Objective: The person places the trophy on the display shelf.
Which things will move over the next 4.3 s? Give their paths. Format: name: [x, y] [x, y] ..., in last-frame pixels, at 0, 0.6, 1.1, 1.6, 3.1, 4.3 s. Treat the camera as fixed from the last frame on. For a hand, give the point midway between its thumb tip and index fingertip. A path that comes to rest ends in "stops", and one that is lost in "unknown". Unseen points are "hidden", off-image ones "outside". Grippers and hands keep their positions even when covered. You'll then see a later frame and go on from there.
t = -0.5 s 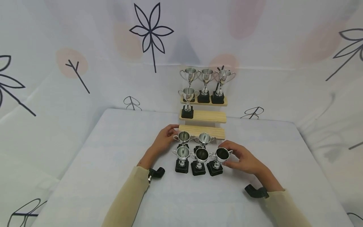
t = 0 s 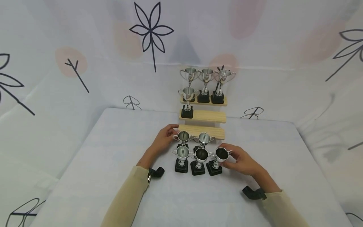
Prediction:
small silver trophy with black base: [218, 161] [219, 161] [224, 158] [231, 148] [210, 106] [204, 103]
right hand: [224, 161] [224, 161] [228, 159] [235, 147] [216, 107] [210, 104]

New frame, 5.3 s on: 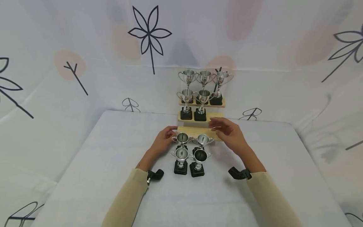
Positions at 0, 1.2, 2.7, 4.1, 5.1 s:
small silver trophy with black base: [201, 146] [201, 145] [211, 137] [220, 110] [218, 106]
right hand: [218, 124] [206, 146] [216, 137] [226, 111] [224, 107]

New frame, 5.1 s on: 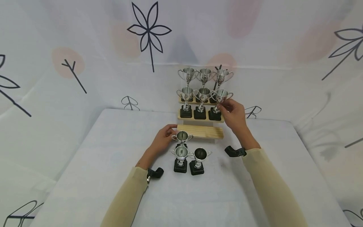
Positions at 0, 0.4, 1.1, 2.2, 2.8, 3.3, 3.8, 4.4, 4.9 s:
small silver trophy with black base: [199, 161] [199, 161] [199, 161] [199, 161] [200, 160] [203, 156] [204, 145] [199, 128] [192, 120]
right hand: [224, 105] [230, 104] [220, 130] [203, 162] [204, 161] [208, 156] [208, 145] [203, 128] [197, 122]

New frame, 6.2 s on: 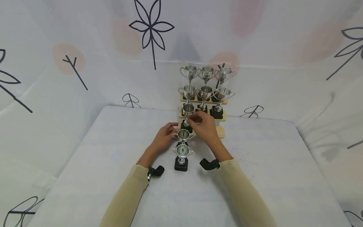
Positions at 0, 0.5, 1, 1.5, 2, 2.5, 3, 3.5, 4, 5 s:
small silver trophy with black base: [183, 141] [183, 141] [183, 141] [183, 141] [183, 141] [184, 140] [191, 135] [200, 130] [202, 126] [202, 121]
right hand: [193, 119] [201, 121] [196, 136] [188, 142] [187, 141] [188, 141] [194, 136] [204, 131] [207, 127] [207, 122]

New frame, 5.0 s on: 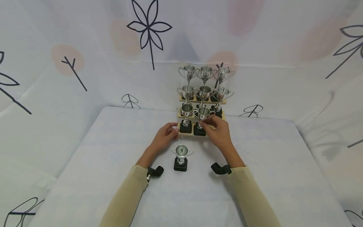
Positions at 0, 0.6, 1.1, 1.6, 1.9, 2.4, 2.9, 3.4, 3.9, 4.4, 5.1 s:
small silver trophy with black base: [181, 158] [181, 158] [181, 158] [181, 158] [181, 158] [181, 158] [181, 157] [181, 157] [180, 157] [182, 157] [187, 152]
right hand: [206, 122] [207, 121] [207, 121] [213, 124] [210, 132] [196, 149] [187, 159] [185, 158] [186, 158] [185, 158] [190, 153]

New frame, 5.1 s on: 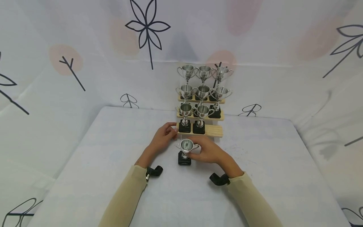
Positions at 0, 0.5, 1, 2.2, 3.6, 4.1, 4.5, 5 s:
small silver trophy with black base: [185, 152] [193, 146] [199, 141] [208, 135] [216, 127] [216, 126] [216, 124] [216, 122]
right hand: [189, 153] [197, 146] [203, 141] [212, 135] [221, 126] [221, 125] [222, 125] [224, 125]

